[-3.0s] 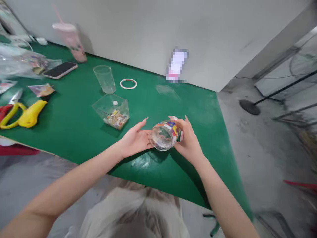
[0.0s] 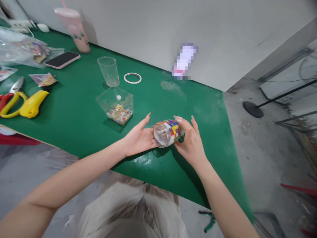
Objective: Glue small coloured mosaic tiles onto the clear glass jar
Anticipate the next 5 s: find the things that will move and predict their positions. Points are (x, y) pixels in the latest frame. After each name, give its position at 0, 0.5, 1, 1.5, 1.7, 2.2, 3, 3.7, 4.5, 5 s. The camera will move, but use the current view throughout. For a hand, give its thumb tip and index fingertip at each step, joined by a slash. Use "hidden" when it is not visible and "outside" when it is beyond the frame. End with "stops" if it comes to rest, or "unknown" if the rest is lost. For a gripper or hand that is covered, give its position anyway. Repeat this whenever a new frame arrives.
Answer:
clear glass jar with mosaic tiles: (167, 133) (173, 124) (169, 124) stops
small white mosaic tile: hidden hidden hidden hidden hidden hidden hidden hidden (132, 97) (128, 82)
right hand: (176, 136)/(175, 120) (168, 135)/(182, 116) (159, 137)/(177, 111) (178, 147)/(192, 111) (182, 144)/(195, 111) (187, 138)/(204, 109) (188, 132)/(209, 107) (191, 127)/(209, 109) unknown

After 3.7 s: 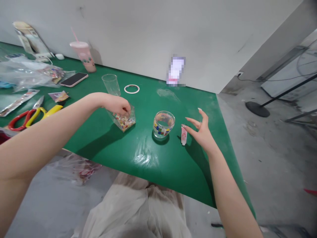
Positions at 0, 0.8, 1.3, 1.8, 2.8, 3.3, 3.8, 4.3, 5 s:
clear glass jar with mosaic tiles: (163, 125) (163, 125) (163, 124) (164, 113) stops
pink glue tube: (184, 135) (184, 135) (184, 135) (184, 135) (186, 126) (182, 128) (181, 129) (185, 128) (184, 129)
small white mosaic tile: hidden (129, 104) (125, 92) (156, 136) (165, 136) (166, 134) (165, 134) (166, 132) (169, 132)
left hand: (127, 117)/(126, 120) (131, 105)/(127, 110) (122, 93)/(124, 96) (161, 136)/(155, 142) (169, 135)/(165, 140) (169, 133)/(169, 141) (162, 125)/(170, 137) (160, 125)/(170, 133) (159, 125)/(173, 132)

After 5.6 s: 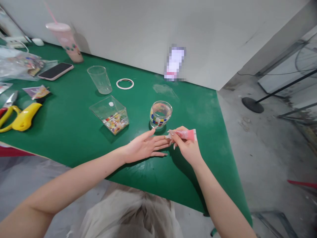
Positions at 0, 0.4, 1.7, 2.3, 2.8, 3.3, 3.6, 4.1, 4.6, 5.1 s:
pink glue tube: (183, 135) (183, 135) (182, 137) stops
left hand: (155, 129)/(171, 137) (155, 129)/(171, 137) (155, 129)/(171, 137) (163, 139)/(172, 138) (166, 140)/(172, 138) stops

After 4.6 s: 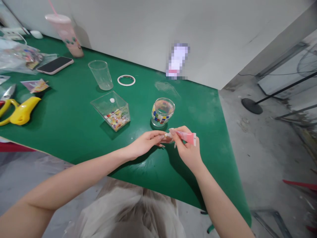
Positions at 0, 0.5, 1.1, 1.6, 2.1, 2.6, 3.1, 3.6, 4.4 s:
pink glue tube: (184, 136) (183, 136) (182, 137) (180, 139) (181, 138) (179, 139) (180, 139) (180, 140) (188, 127)
left hand: (168, 137)/(171, 137) (168, 137)/(172, 138) (168, 137)/(172, 137) (168, 137)/(172, 137) (168, 136)/(172, 136) (168, 136)/(172, 136) (167, 136)/(171, 136) (168, 138)/(173, 137) (162, 148)/(171, 137)
right hand: (172, 132)/(171, 136) (171, 132)/(171, 137) (170, 133)/(169, 138) (170, 134)/(168, 137) (170, 133)/(169, 137) (171, 134)/(167, 138) (171, 135)/(168, 137) (172, 135)/(168, 137) (177, 127)/(184, 122)

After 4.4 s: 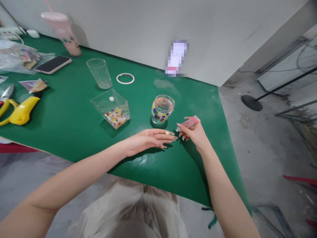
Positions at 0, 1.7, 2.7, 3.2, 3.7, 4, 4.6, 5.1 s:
clear glass jar with mosaic tiles: (162, 109) hidden (157, 120) (154, 125) (154, 127) (154, 127) (155, 128) (156, 130)
pink glue tube: (188, 124) (181, 132) stops
small white mosaic tile: (167, 133) (147, 121) hidden hidden hidden hidden hidden hidden
left hand: (163, 145)/(171, 134) (150, 129)/(151, 124) (149, 138)/(159, 125) (146, 141)/(159, 132) (145, 141)/(159, 133) (145, 141)/(158, 134) (145, 142)/(159, 135) (148, 140)/(159, 136)

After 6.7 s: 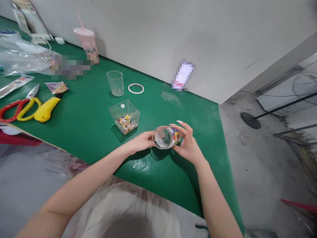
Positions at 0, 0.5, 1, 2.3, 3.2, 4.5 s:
clear glass jar with mosaic tiles: (166, 137) (166, 136) (167, 140) (180, 127) (177, 128) (170, 133)
left hand: (160, 146)/(166, 139) (159, 146)/(164, 140) (153, 148)/(165, 137) (150, 136)/(158, 127) (168, 142)/(156, 115) (163, 147)/(159, 115)
right hand: (170, 144)/(177, 125) (170, 144)/(176, 125) (173, 143)/(173, 127) (178, 139)/(183, 122) (171, 138)/(185, 121) unknown

